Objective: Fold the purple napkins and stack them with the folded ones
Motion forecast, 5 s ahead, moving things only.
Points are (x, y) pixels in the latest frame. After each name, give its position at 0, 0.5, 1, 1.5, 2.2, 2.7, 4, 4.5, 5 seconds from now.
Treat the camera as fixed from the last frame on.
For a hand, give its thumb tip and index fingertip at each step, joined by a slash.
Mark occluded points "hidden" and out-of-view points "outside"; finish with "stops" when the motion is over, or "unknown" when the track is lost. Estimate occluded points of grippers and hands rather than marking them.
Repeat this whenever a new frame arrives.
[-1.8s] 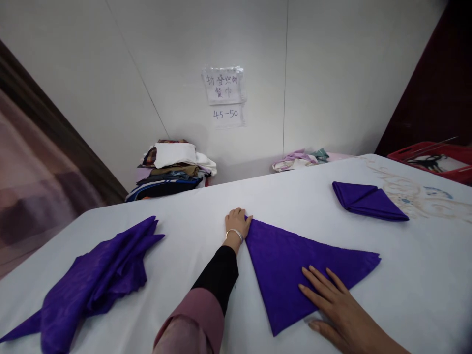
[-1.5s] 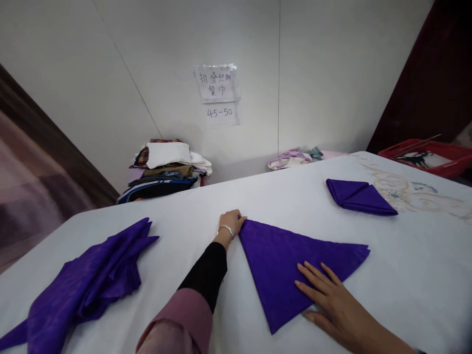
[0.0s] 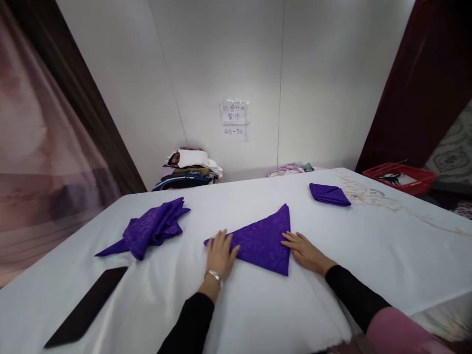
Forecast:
left hand: (237, 246)/(231, 235) (252, 257)/(245, 243) (212, 252)/(203, 245) (228, 259)/(225, 245) (260, 253)/(256, 240) unknown
right hand: (293, 249)/(280, 243) (265, 261)/(260, 248) (262, 283)/(258, 259) (262, 281)/(257, 259) (264, 276)/(258, 256) (287, 213)/(287, 214) (288, 213)/(289, 208) (289, 212)/(293, 206) (289, 209)/(294, 205)

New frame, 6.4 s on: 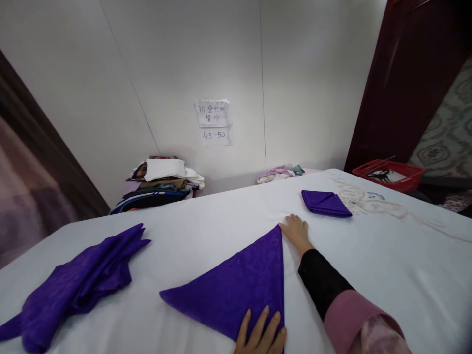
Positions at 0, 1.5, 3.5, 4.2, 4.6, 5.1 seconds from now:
purple triangular cloth napkin: (240, 287) (240, 289) (246, 286) (239, 299) (240, 318) (224, 303)
left hand: (279, 348)/(285, 332) outside/(291, 333) outside/(291, 336) outside/(292, 339) (226, 317)/(232, 300) (200, 304)/(209, 306)
right hand: (281, 224)/(285, 218) (266, 259)/(269, 240) (273, 234)/(279, 237) (249, 246)/(255, 246) (230, 270)/(231, 272) (211, 297)/(209, 299)

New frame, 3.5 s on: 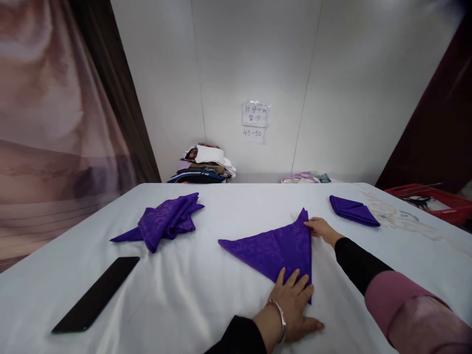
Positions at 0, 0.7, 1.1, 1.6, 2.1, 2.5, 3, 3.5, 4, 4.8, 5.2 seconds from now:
purple triangular cloth napkin: (279, 251) (278, 253) (280, 263) (269, 252) (262, 252) (269, 258) (266, 254) (266, 254) (266, 252) (265, 256) (265, 257)
left hand: (322, 322)/(317, 285) (326, 328)/(318, 286) (273, 257)/(275, 251) (255, 245)/(257, 251) (246, 243)/(246, 248) (237, 236)/(238, 236) (237, 235)/(234, 240) (234, 236)/(233, 242) (233, 238)/(233, 243) (228, 238)/(225, 232) (224, 240)/(221, 232)
right hand: (302, 222)/(308, 225) (288, 221)/(292, 222) (273, 233)/(274, 234) (258, 247)/(255, 249) (264, 267)/(258, 264) (310, 285)/(304, 272) (311, 300)/(305, 289) (312, 297)/(309, 294) (310, 294)/(312, 298) (311, 297)/(316, 303) (311, 298)/(319, 304)

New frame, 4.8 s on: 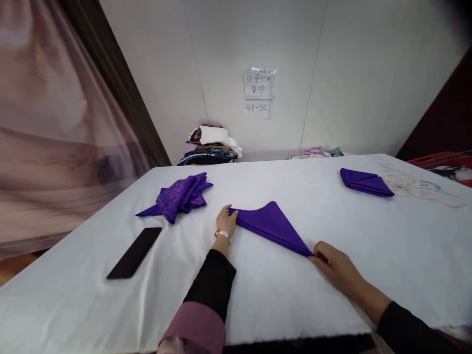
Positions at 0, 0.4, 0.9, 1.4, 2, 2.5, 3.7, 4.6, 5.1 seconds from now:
left hand: (236, 211)/(233, 206) (233, 213)/(230, 206) (233, 215)/(231, 208) (233, 216)/(235, 211) (233, 216)/(236, 216) (231, 214)/(233, 212) (252, 224)/(240, 214) (251, 223)/(240, 212) unknown
right hand: (314, 257)/(319, 261) (314, 257)/(320, 262) (315, 258)/(307, 249) (316, 259)/(309, 260) (269, 254)/(262, 228) (270, 257)/(263, 233) (269, 257)/(263, 233) (328, 259)/(318, 250) (318, 255)/(315, 260)

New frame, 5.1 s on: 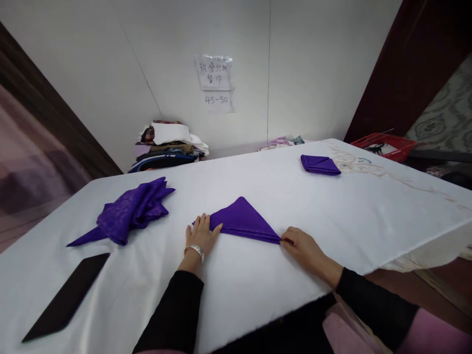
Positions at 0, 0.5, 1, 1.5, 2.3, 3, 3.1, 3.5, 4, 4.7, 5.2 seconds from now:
purple triangular cloth napkin: (240, 219) (241, 218) (242, 217) (241, 217) (241, 217) (243, 220) (244, 220) (253, 219) (250, 220) (251, 221) (253, 230)
right hand: (284, 241)/(282, 246) (291, 226)/(290, 231) (294, 226)/(289, 228) (294, 226)/(289, 227) (295, 227)/(291, 233) (289, 226)/(289, 231) (290, 224)/(291, 229) (303, 221)/(300, 223) (282, 227)/(273, 214) (285, 239)/(274, 223) (276, 246)/(268, 230)

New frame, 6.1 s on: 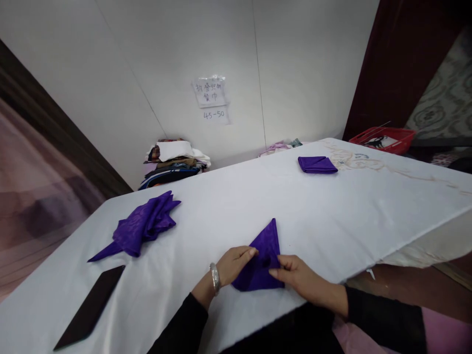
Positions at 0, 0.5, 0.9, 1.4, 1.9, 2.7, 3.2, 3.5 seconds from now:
purple triangular cloth napkin: (263, 263) (264, 247) (263, 249) (263, 249) (264, 246) (265, 248) (262, 248) (261, 245)
left hand: (255, 247)/(260, 256) (256, 252)/(259, 244) (252, 246)/(253, 244) (248, 245)/(247, 240) (269, 246)/(266, 229) (272, 247)/(271, 232) (280, 273)/(272, 242) (258, 261)/(265, 243)
right hand: (271, 274)/(270, 279) (270, 233)/(271, 234) (268, 226)/(267, 226) (269, 224)/(260, 212) (270, 223)/(262, 212) (269, 219)/(262, 216) (274, 221)/(263, 223) (279, 225)/(265, 224)

